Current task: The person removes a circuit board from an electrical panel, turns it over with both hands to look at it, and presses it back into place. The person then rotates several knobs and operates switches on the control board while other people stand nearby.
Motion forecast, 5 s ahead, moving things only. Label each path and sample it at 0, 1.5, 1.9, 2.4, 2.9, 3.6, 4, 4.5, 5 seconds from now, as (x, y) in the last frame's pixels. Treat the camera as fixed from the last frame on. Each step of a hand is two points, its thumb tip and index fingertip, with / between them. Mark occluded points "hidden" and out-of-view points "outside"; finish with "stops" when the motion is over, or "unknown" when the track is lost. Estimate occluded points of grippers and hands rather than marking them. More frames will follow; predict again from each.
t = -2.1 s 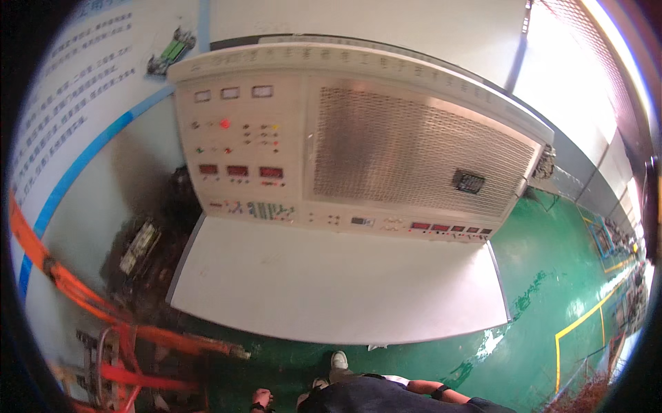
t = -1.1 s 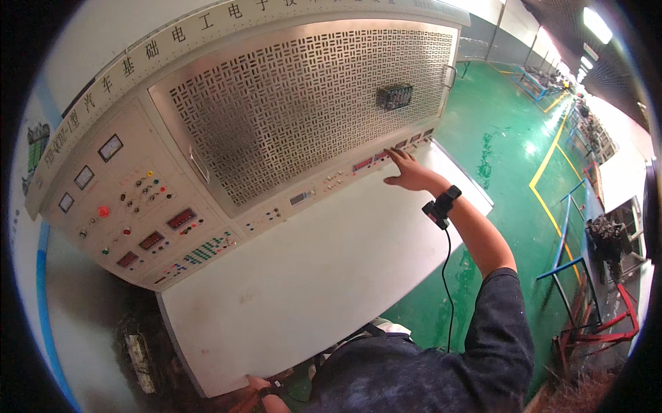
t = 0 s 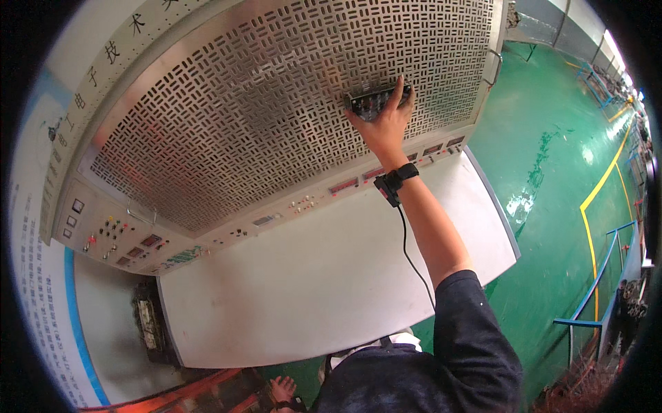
black and green circuit board: (380, 102) (357, 391) outside outside outside (250, 391) (257, 390) (260, 391) (276, 389)
left hand: (268, 380)/(278, 379) (281, 370)/(289, 371) (254, 391)/(245, 386) outside (255, 408)/outside (274, 402)/(260, 392) (251, 405)/(250, 386) (253, 405)/(249, 387) (248, 395)/(255, 379)
right hand: (349, 114)/(406, 80) (465, 360)/(326, 293) outside/(214, 380) outside/(213, 399) outside/(222, 380) (265, 403)/(252, 354) (295, 374)/(273, 350) (300, 378)/(282, 351) (310, 366)/(300, 352)

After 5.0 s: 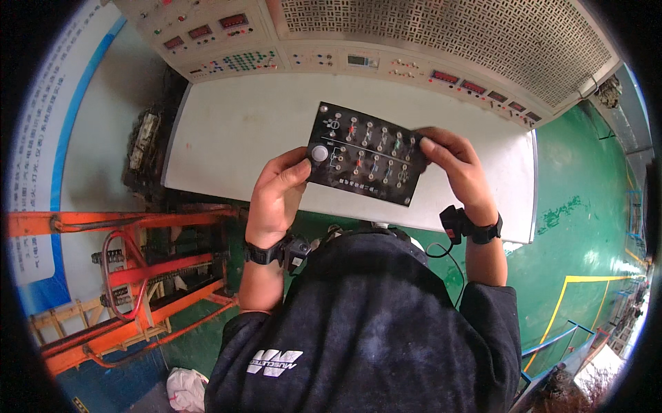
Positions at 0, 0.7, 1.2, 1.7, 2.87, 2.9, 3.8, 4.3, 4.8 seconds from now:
black and green circuit board: (365, 154) (357, 185) (367, 130) (367, 118) (377, 120) (376, 121) (360, 107) (357, 123) (361, 125)
left hand: (301, 161)/(321, 148) (302, 145)/(329, 153) (329, 177)/(330, 150) (344, 179)/(335, 164) (350, 177)/(346, 173) (350, 177)/(345, 171) (324, 131)/(336, 125) (320, 143)/(325, 141) (324, 148)/(328, 138)
right hand: (429, 138)/(414, 128) (393, 205)/(394, 209) (392, 163)/(390, 177) (391, 152)/(383, 164) (406, 148)/(386, 160) (407, 148)/(386, 160) (370, 149)/(367, 153) (404, 124)/(400, 109) (405, 121)/(409, 111)

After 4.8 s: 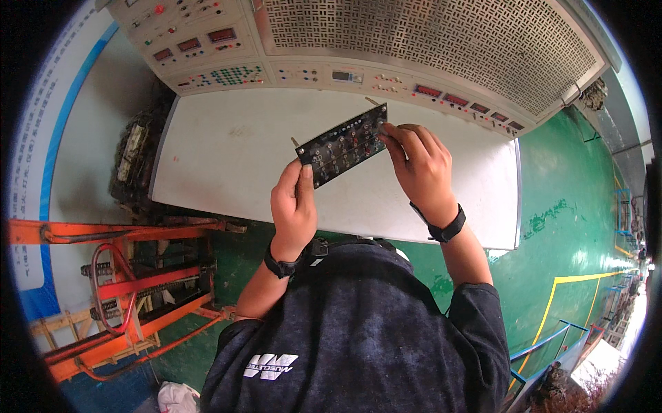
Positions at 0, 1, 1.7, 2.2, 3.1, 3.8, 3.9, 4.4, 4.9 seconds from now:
black and green circuit board: (343, 145) (381, 167) (384, 157) (441, 173) (443, 169) (459, 216) (458, 221) (454, 220) (429, 175)
left hand: (308, 168)/(312, 157) (332, 200)/(348, 185) (335, 186)/(350, 166) (393, 176)/(400, 160) (401, 172)/(401, 160) (409, 222)/(424, 224) (406, 231)/(422, 235) (406, 239)/(420, 242) (377, 193)/(397, 188)
right hand: (387, 140)/(390, 130) (407, 150)/(410, 144) (423, 151)/(418, 154) (473, 182)/(478, 191) (480, 172)/(461, 185) (481, 217)/(490, 202) (480, 224)/(492, 204) (482, 223)/(487, 208) (456, 176)/(454, 178)

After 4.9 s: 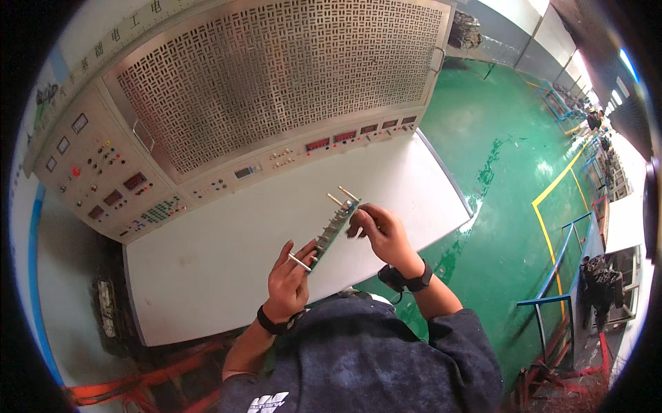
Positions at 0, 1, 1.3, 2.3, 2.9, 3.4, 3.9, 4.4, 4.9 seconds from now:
black and green circuit board: (333, 231) (346, 219) (392, 185) (363, 74) (362, 71) stops
left hand: (303, 267)/(313, 256) (308, 242)/(323, 229) (365, 212)/(378, 199) (347, 73)/(341, 73) (343, 71)/(338, 71) (345, 69)/(341, 70) (345, 68)/(340, 70) (350, 68)/(343, 70) (351, 65)/(345, 66)
right hand: (355, 218)/(356, 219) (374, 200)/(374, 191) (411, 170)/(419, 162) (385, 76)/(382, 73) (386, 73)/(385, 71) stops

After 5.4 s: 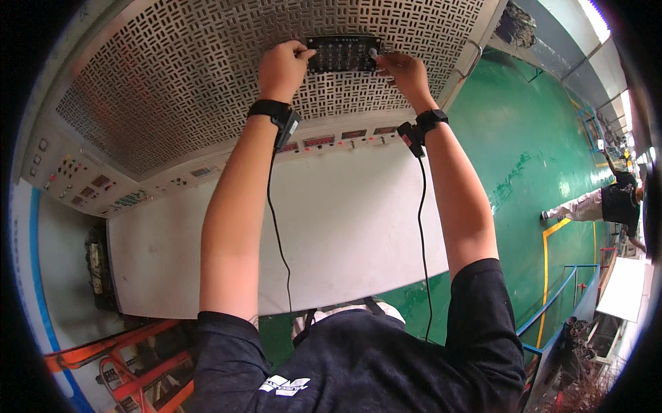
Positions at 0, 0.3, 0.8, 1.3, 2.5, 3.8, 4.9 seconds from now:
black and green circuit board: (343, 55) (358, 66) stops
left hand: (313, 50)/(305, 54) (308, 88)/(299, 89) (204, 329)/(206, 331) outside (283, 380)/(285, 382) (290, 385)/(290, 383) (300, 381)/(298, 377)
right hand: (378, 59)/(379, 61) (380, 75)/(381, 78) (354, 156)/(356, 158) (352, 144)/(346, 150) stops

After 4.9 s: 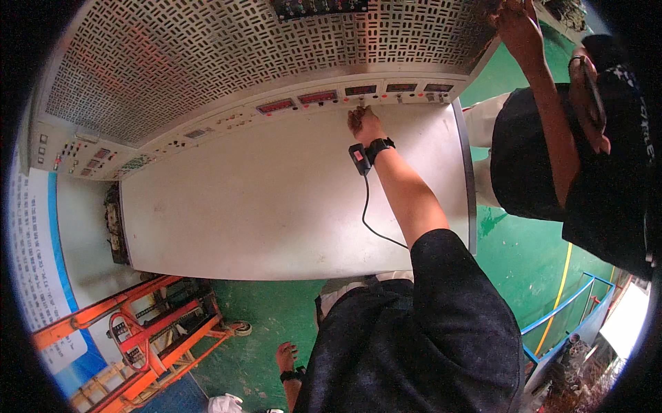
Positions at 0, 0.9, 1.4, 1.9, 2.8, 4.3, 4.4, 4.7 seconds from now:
left hand: (289, 346)/(288, 342) (298, 346)/(298, 342) (299, 345)/(300, 342) (316, 357)/(316, 354) (314, 359)/(314, 355) (311, 354)/(310, 351) (311, 354)/(311, 351) (317, 355)/(315, 352)
right hand: (365, 103)/(358, 106) (359, 103)/(354, 102) (336, 111)/(333, 113) (320, 104)/(322, 105) (322, 101)/(320, 104) (327, 101)/(325, 102) (326, 103)/(325, 103) (326, 104)/(320, 106)

